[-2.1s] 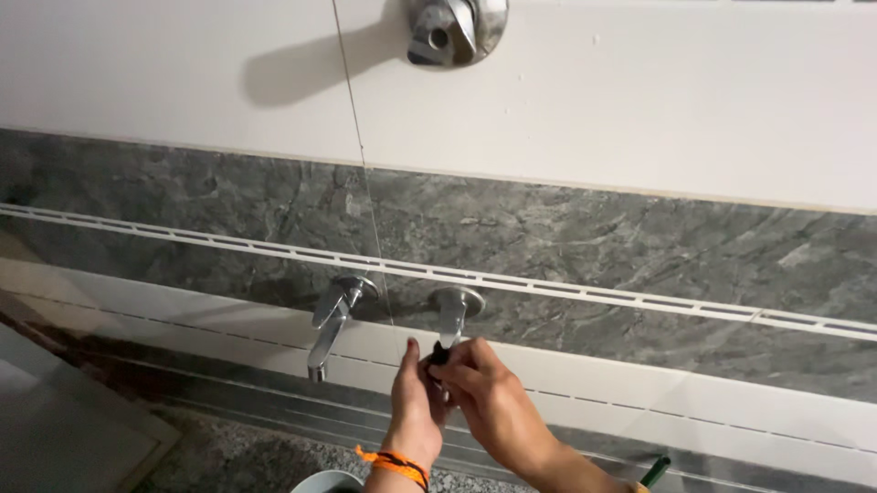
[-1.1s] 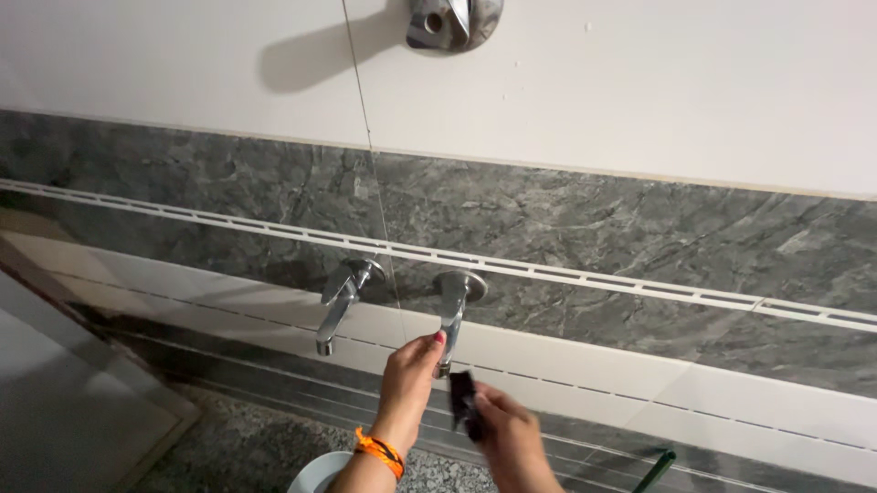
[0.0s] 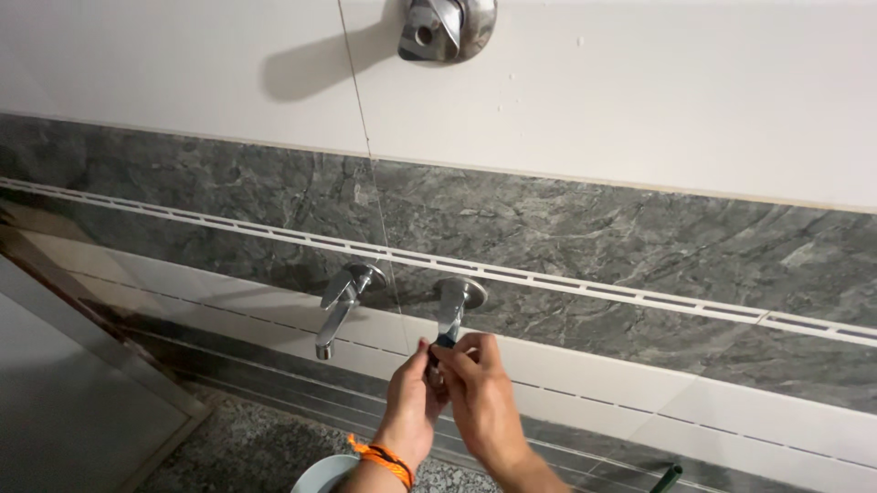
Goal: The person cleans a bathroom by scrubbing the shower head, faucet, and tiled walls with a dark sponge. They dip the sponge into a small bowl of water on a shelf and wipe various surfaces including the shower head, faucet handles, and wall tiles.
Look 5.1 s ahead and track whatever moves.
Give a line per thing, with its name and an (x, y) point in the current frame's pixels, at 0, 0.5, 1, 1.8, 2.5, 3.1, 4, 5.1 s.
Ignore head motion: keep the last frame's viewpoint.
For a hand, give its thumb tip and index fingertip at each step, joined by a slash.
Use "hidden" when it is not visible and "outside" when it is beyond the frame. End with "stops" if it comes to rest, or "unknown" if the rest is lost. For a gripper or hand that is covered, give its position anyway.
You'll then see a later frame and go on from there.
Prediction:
dark scrub sponge: (441, 348) (452, 334) (462, 329) (450, 372) (445, 309) (325, 289) (323, 294) (329, 328)
left hand: (419, 333)/(442, 343) (394, 323)/(454, 342) (422, 326)/(454, 342) (438, 334)/(441, 326) (435, 318)/(449, 317) (322, 279)/(356, 296) (318, 267)/(360, 290) (341, 304)/(356, 326)
right hand: (455, 364)/(445, 348) (458, 356)/(442, 336) (491, 351)/(463, 322) (463, 341)/(458, 339) (454, 331)/(443, 313) (332, 304)/(327, 289) (328, 307)/(324, 296) (342, 347)/(338, 323)

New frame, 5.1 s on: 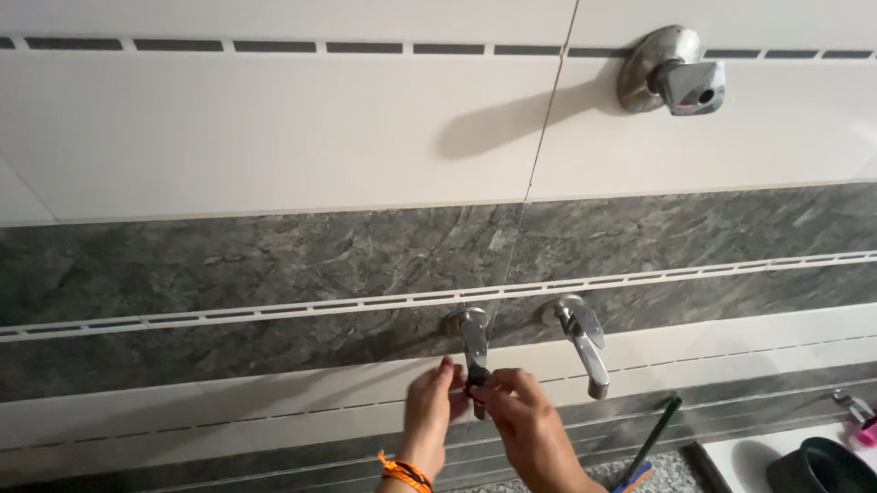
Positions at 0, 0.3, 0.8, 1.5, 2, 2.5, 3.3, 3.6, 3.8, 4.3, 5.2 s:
dark scrub sponge: (477, 382) (472, 378) (494, 330) (477, 306) (477, 312) (488, 300) (428, 335) (474, 308) (393, 338) (466, 312) (444, 331)
left hand: (445, 356)/(463, 373) (436, 344)/(477, 372) (434, 313)/(451, 329) (478, 326)/(468, 324) (479, 328)/(466, 332) (467, 320)/(448, 309) (408, 336)/(412, 334) (448, 310)/(458, 302) (376, 337)/(389, 329) (450, 333)/(460, 317) (434, 331)/(441, 332)
right hand: (501, 396)/(487, 374) (508, 419)/(477, 379) (504, 332)/(498, 316) (494, 313)/(500, 314) (495, 316)/(502, 314) (503, 313)/(507, 302) (510, 361)/(507, 334) (507, 368)/(502, 347) (504, 368)/(501, 349) (516, 387)/(508, 366) (471, 341)/(463, 342)

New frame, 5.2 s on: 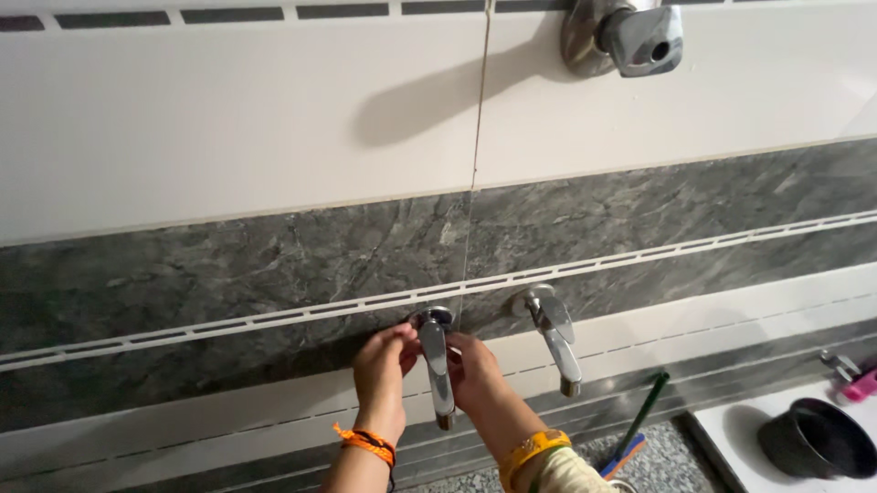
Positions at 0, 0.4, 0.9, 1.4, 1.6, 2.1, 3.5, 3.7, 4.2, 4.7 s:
dark scrub sponge: (415, 333) (439, 329) (439, 331) (483, 341) (474, 318) (412, 285) (690, 194) (528, 177) (689, 170) (672, 166)
left hand: (401, 335)/(410, 335) (422, 317)/(429, 326) (436, 323)/(432, 323) (450, 349)/(446, 314) (449, 344)/(446, 308) (406, 304)/(406, 280) (521, 217)/(485, 137) (576, 213)/(539, 127) (657, 213)/(638, 131) (758, 168)/(743, 89)
right hand: (446, 339)/(438, 341) (453, 330)/(453, 333) (445, 327)/(442, 330) (489, 329)/(499, 326) (476, 312)/(487, 305) (410, 306)/(406, 289) (615, 205)/(672, 183) (483, 221)/(506, 169) (619, 200)/(672, 162) (623, 203)/(652, 155)

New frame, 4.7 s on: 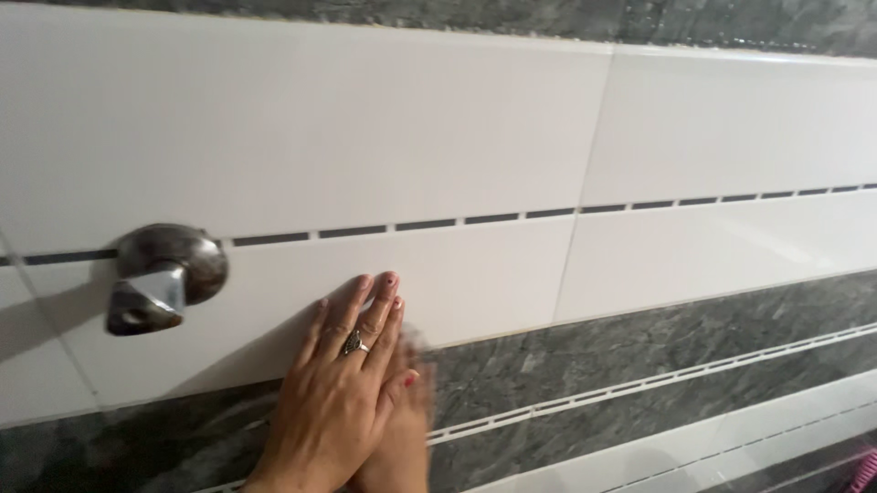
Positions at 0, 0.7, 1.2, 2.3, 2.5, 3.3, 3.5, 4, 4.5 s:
dark scrub sponge: (412, 345) (361, 354) (247, 415) outside outside outside outside (81, 316) (59, 289)
left hand: (417, 372)/(395, 293) (402, 373)/(366, 264) (219, 414)/(210, 396) outside outside outside outside outside outside
right hand: (361, 388)/(390, 335) (376, 417)/(356, 358) (267, 444)/(257, 418) outside outside outside outside (140, 327)/(111, 313) (67, 371)/(15, 285)

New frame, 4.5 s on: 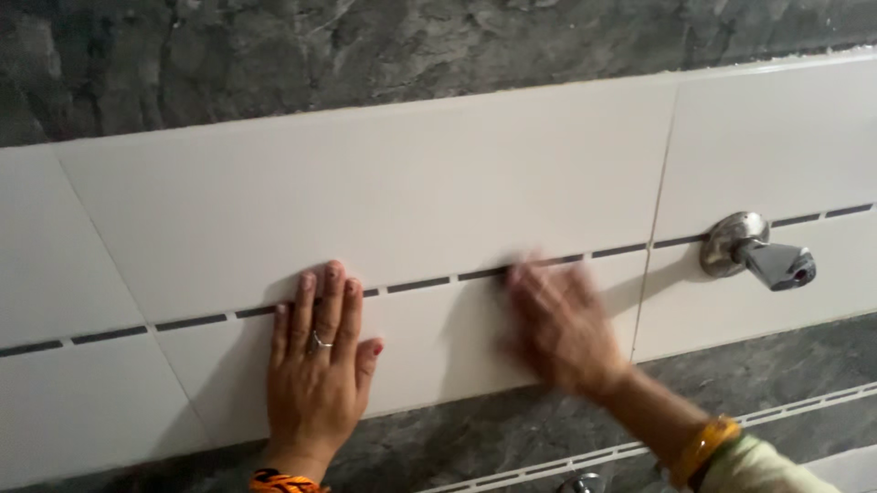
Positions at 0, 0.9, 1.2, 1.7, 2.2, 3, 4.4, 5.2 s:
dark scrub sponge: (518, 278) (583, 141) (615, 75) outside outside outside hidden hidden
left hand: (388, 342)/(358, 275) (314, 180)/(283, 87) (356, 129)/(311, 21) outside outside outside outside unknown
right hand: (508, 342)/(498, 274) (341, 271)/(343, 184) (532, 158)/(613, 80) (546, 124)/(568, 13) outside outside outside outside

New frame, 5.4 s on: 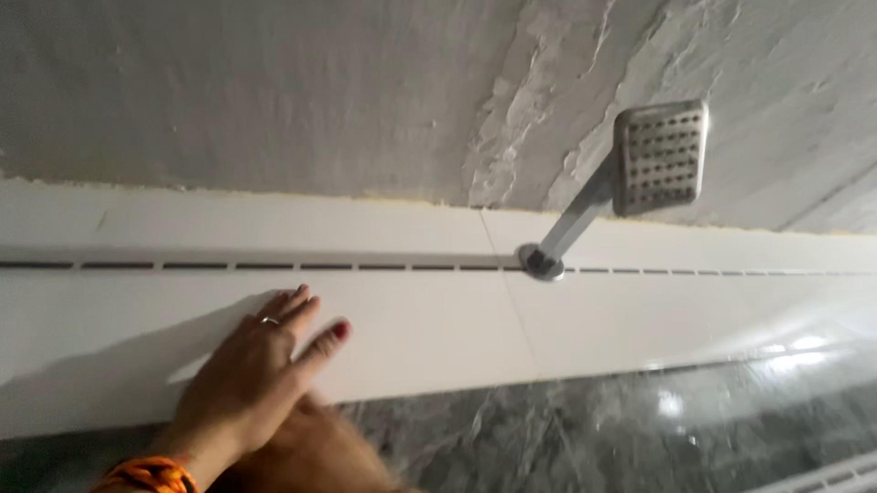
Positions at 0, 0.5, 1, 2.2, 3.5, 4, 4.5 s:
dark scrub sponge: hidden hidden (296, 486) (249, 423) outside outside outside
left hand: (342, 331)/(307, 294) (214, 416)/(229, 374) (279, 484)/(290, 461) (250, 433)/(250, 416) outside unknown
right hand: (313, 392)/(355, 303) outside/(129, 472) (289, 470)/(296, 443) outside/(266, 427) outside outside outside

